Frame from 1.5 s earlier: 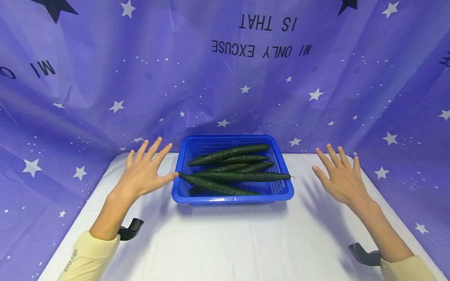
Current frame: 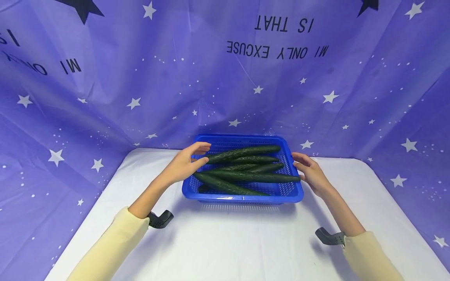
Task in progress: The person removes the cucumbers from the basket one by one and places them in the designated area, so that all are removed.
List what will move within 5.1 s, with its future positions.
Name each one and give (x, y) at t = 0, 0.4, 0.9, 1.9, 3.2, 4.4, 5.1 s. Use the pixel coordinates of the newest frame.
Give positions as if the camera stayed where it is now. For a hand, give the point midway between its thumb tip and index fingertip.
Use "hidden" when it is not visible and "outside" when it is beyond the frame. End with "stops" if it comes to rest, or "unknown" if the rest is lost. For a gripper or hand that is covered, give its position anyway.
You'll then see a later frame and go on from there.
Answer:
dark green cucumber: (239, 153) (239, 153) (239, 153) (243, 152) (240, 144) (194, 130) (152, 164)
left hand: (209, 152) (222, 144) (239, 141) (246, 146) (241, 144) (196, 127) (156, 154)

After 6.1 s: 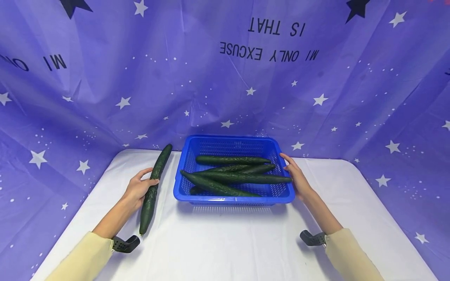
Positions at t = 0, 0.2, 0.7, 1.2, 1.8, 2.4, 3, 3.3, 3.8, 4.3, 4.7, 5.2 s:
long dark green cucumber: (241, 179) (241, 179) (241, 179) (241, 179) (241, 179) (241, 179) (241, 179) (241, 179) (241, 179) (241, 179) (241, 177) (242, 163)
left hand: (153, 175) (157, 175) (160, 176) (161, 177) (158, 177) (170, 153) (218, 157) (232, 163) (241, 169) (240, 176) (239, 175) (240, 160)

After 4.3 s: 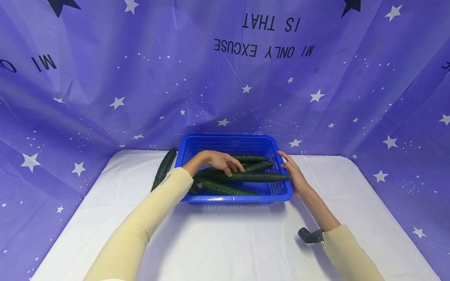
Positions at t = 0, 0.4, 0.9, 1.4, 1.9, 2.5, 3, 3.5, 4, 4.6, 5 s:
long dark green cucumber: (239, 177) (239, 176) (239, 161) (223, 130) (183, 129) (153, 143) (138, 163) (139, 180) (140, 188) (142, 190) (142, 191)
left hand: (237, 174) (236, 174) (237, 159) (221, 130) (187, 123) (155, 135) (142, 153) (141, 169) (143, 177) (145, 179) (146, 180)

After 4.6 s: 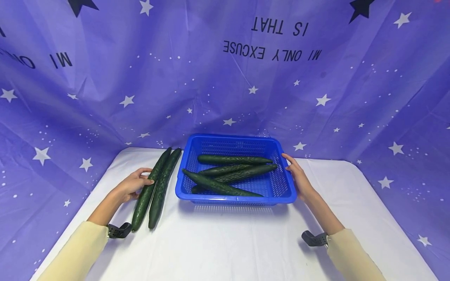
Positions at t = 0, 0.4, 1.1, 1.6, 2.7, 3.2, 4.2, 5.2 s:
tapered green cucumber: (221, 187) (221, 187) (221, 187) (221, 187) (222, 188) (221, 187) (194, 157) (142, 172)
left hand: (151, 177) (151, 178) (174, 155) (214, 170) (230, 191) (231, 189) (200, 154) (145, 160)

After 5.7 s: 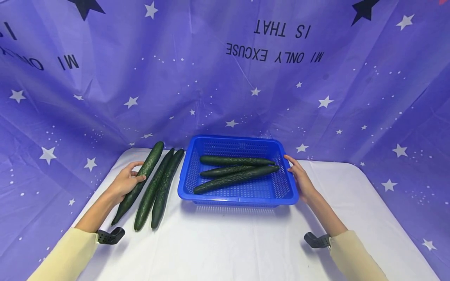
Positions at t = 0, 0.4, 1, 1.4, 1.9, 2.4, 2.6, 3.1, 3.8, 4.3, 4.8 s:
tapered green cucumber: (140, 181) (141, 184) (143, 184) (144, 184) (144, 184) (144, 185) (144, 184) (155, 181) stops
left hand: (142, 170) (143, 172) (145, 173) (145, 173) (145, 175) (145, 174) (144, 170) (167, 151) (223, 147) (240, 156) (242, 156)

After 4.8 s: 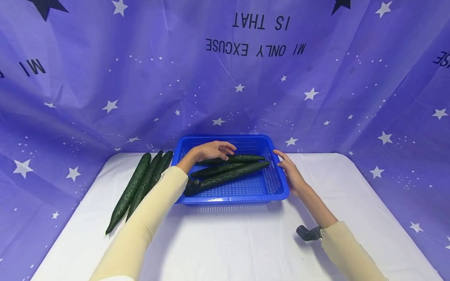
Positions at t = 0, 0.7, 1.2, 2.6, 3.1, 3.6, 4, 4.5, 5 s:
bumpy dark green cucumber: (229, 158) (229, 158) (228, 160) (210, 135) (186, 138) (149, 160) (128, 177) (115, 187) (114, 191)
left hand: (231, 155) (229, 156) (228, 159) (214, 131) (188, 133) (151, 149) (129, 164) (119, 174) (117, 178)

